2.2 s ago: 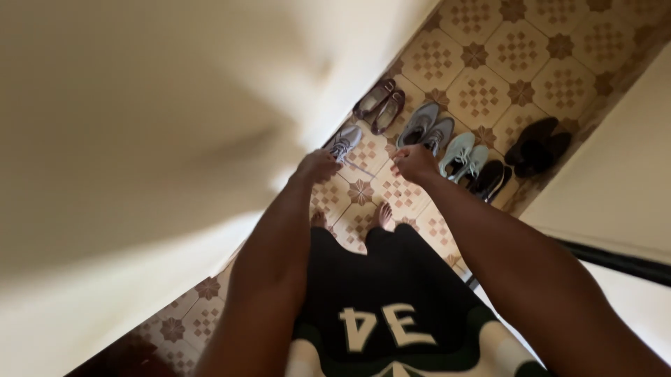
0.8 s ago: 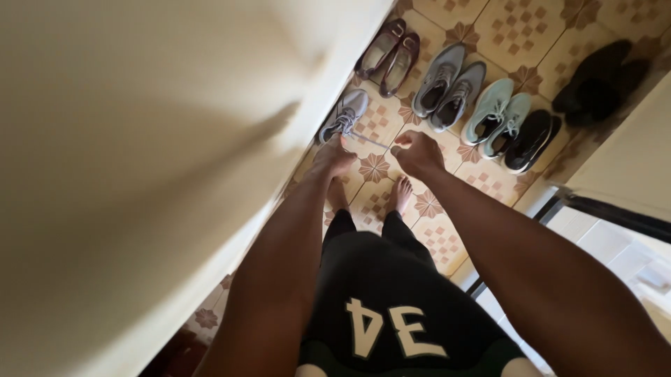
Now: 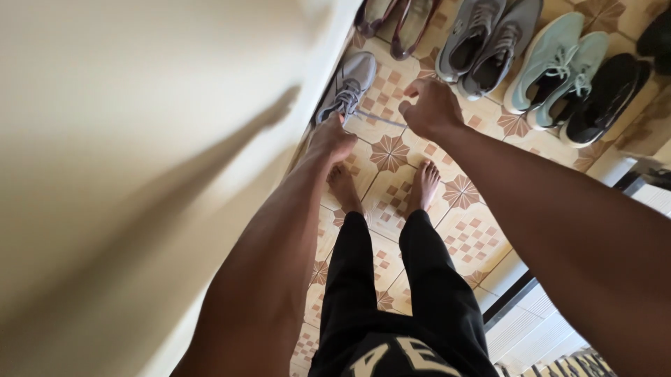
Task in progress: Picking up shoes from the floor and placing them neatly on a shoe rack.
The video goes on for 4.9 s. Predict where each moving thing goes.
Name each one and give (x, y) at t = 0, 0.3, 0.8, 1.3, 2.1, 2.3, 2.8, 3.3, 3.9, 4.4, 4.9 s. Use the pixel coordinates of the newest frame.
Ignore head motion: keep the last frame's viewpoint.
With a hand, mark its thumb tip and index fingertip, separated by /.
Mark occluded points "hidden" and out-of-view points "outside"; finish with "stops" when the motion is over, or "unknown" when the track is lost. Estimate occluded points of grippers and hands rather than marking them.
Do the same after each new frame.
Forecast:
light gray lace-up sneaker: (347, 89) (347, 89) (347, 89) (347, 89) (383, 106) (391, 106) (412, 115) (429, 117) (499, 149) (469, 231) (393, 316)
left hand: (348, 137)/(339, 117) (345, 134)/(338, 116) (341, 124)/(336, 111) (357, 128)/(355, 118) (372, 129)/(370, 119) (366, 135)/(364, 125) (362, 114)/(344, 113) (354, 127)/(351, 111) (333, 214)/(332, 195) (331, 285)/(321, 253) outside/(254, 347)
right hand: (402, 105)/(409, 94) (402, 110)/(409, 103) (394, 105)/(399, 100) (390, 119)/(394, 115) (402, 80)/(440, 73) (413, 96)/(439, 82) (454, 111)/(466, 80) (489, 106)/(503, 99) outside outside outside/(613, 291)

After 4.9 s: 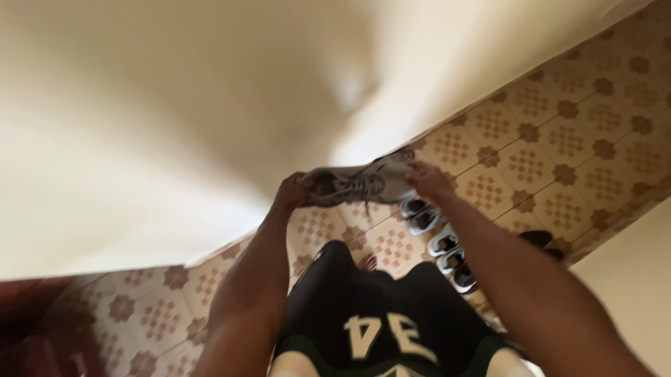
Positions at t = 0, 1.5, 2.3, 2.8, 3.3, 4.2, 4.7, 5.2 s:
light gray lace-up sneaker: (359, 184) (249, 234) (232, 272) (200, 301) (147, 355) outside (71, 376) outside
left hand: (311, 181)/(311, 175) (189, 264)/(192, 263) (183, 322)/(188, 323) (151, 356)/(161, 359) outside outside outside outside
right hand: (405, 175)/(407, 164) (273, 201)/(271, 186) (237, 234)/(237, 222) (201, 264)/(204, 251) (149, 313)/(155, 298) (74, 347)/(95, 320) (52, 345)/(63, 339) (11, 375)/(20, 369)

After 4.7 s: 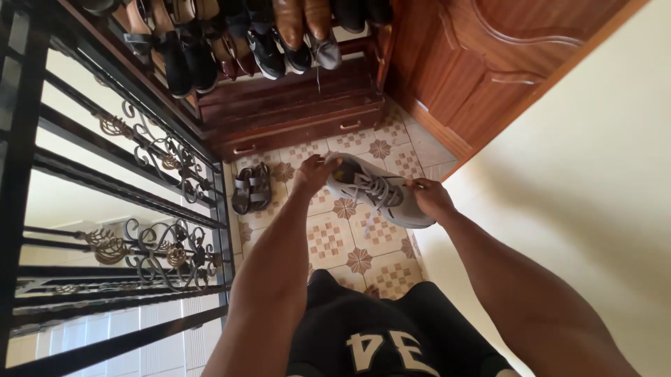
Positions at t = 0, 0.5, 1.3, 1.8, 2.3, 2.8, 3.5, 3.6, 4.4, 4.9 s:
light gray lace-up sneaker: (380, 191) (361, 150) (350, 122) (357, 98) (362, 85) (363, 69) (363, 73) (363, 72) (361, 58) (362, 47)
left hand: (339, 170)/(337, 162) (326, 129)/(318, 125) (326, 96)/(318, 97) (333, 77)/(323, 82) (340, 69)/(336, 69) (352, 61)/(348, 66) (352, 65)/(352, 65) (352, 62)/(351, 61) (353, 45)/(340, 35) (354, 40)/(344, 25)
right hand: (410, 184)/(409, 186) (392, 151)/(391, 151) (380, 127)/(381, 134) (388, 109)/(385, 112) (382, 109)/(384, 107) (381, 90)/(384, 90) (377, 109)/(379, 107) (377, 107)/(380, 103) (371, 82)/(374, 77) (368, 56)/(371, 53)

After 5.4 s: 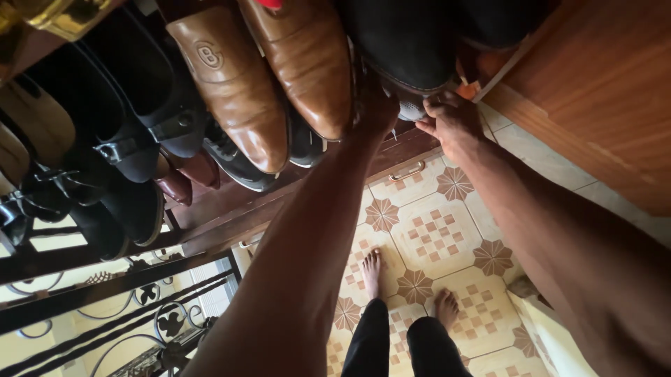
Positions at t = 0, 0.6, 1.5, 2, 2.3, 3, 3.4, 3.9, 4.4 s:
light gray lace-up sneaker: (410, 102) (411, 94) (391, 122) stops
left hand: (396, 82)/(364, 43) (395, 106)/(364, 61) (409, 271)/(360, 216) (416, 341)/(358, 264) (410, 370)/(361, 273) outside/(516, 292) outside outside outside
right hand: (427, 98)/(428, 92) (420, 111)/(453, 91) (554, 374)/(584, 289) outside outside outside outside outside outside

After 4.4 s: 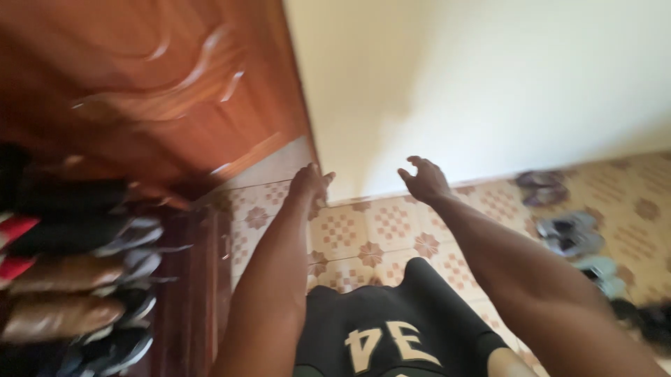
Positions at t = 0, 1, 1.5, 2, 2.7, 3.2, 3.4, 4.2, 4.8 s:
left hand: (336, 176)/(312, 168) (398, 172)/(386, 156) (421, 189)/(408, 172) (466, 193)/(452, 174) (515, 211)/(495, 194) (551, 206)/(534, 186) (569, 205)/(551, 184) (600, 172)/(583, 154) (639, 163)/(609, 149)
right hand: (400, 171)/(409, 159) (454, 211)/(470, 211) (476, 234)/(494, 236) (530, 240)/(545, 242) (575, 263)/(590, 266) (600, 263)/(615, 267) (620, 256)/(634, 262) (640, 226)/(650, 235) outside

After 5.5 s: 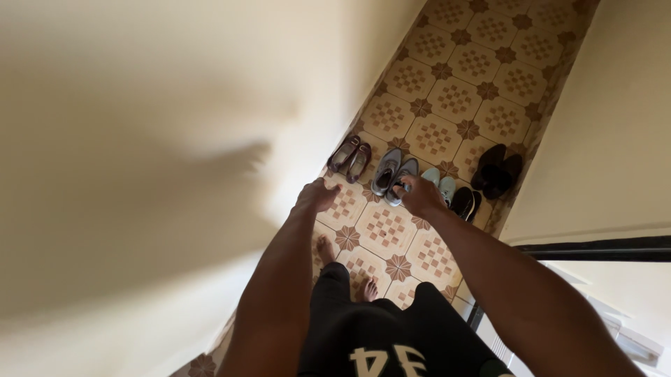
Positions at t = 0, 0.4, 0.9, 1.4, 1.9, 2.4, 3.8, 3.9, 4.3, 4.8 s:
left hand: (341, 184)/(322, 182) (341, 146)/(327, 145) (335, 131)/(323, 136) (346, 113)/(330, 118) (359, 103)/(341, 110) (353, 125)/(340, 125) (345, 150)/(336, 144) (346, 151)/(338, 141) (342, 165)/(338, 154) (342, 158)/(339, 155)
right hand: (395, 188)/(404, 178) (392, 149)/(403, 143) (381, 132)/(393, 130) (384, 104)/(388, 105) (394, 89)/(399, 86) (386, 101)/(390, 98) (365, 140)/(370, 138) (366, 142)/(370, 138) (371, 156)/(375, 154) (366, 157)/(370, 155)

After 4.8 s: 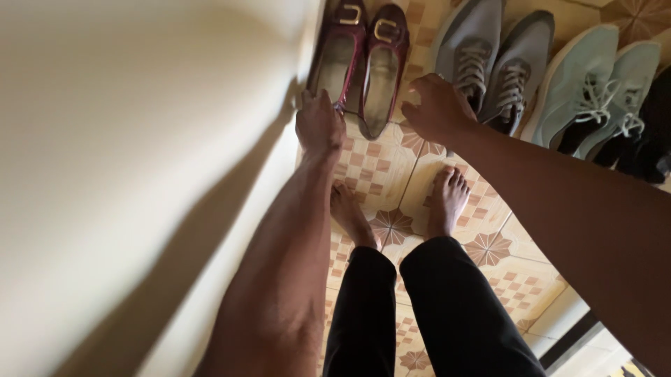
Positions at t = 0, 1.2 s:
maroon flat shoe with gold buckle: (339, 54) (462, 146)
left hand: (335, 110)/(325, 101) (409, 260)/(367, 201)
right hand: (404, 107)/(413, 87) (646, 87)/(624, 75)

